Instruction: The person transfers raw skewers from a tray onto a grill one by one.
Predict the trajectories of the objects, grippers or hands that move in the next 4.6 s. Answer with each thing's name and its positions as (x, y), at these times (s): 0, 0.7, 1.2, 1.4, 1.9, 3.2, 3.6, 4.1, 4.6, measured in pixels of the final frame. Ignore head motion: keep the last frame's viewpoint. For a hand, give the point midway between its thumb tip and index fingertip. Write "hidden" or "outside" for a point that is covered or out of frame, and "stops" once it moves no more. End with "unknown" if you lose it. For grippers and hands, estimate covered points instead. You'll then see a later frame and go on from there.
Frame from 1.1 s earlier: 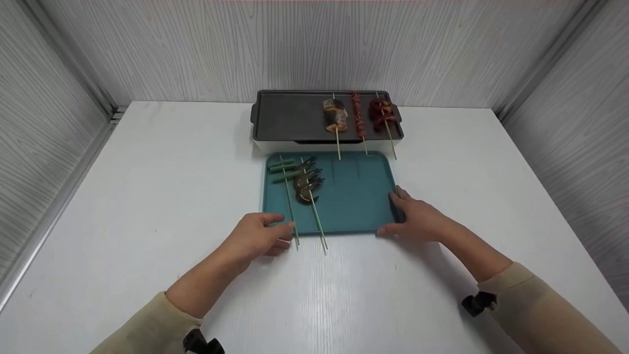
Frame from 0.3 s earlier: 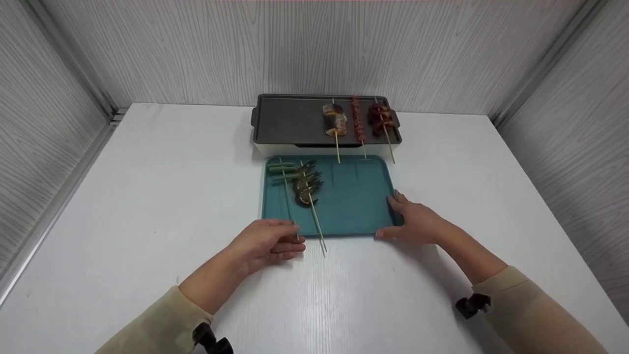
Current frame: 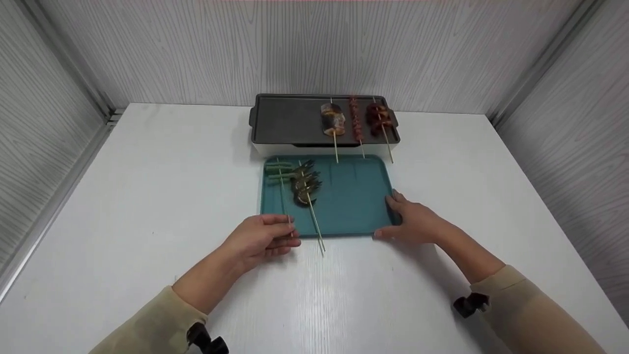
green vegetable skewer: (281, 180) (280, 149) (272, 114) (270, 116) stops
left hand: (290, 219) (278, 203) (270, 158) (268, 155) (269, 155) (286, 217) (304, 226) (315, 225) (312, 223)

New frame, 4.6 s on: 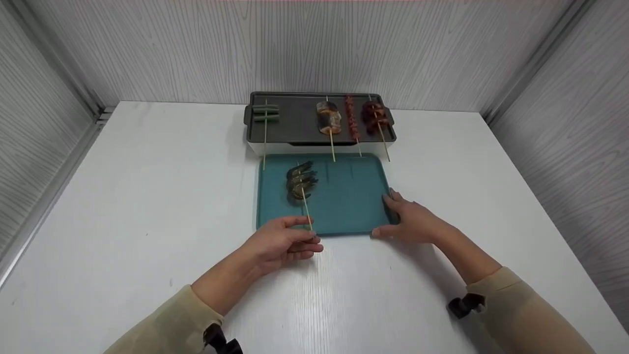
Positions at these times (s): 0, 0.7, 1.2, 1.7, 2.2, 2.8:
shrimp skewer: (302, 186) (303, 173) (303, 142) (299, 116) stops
left hand: (310, 223) (305, 219) (303, 194) (302, 158) (304, 150) (303, 150)

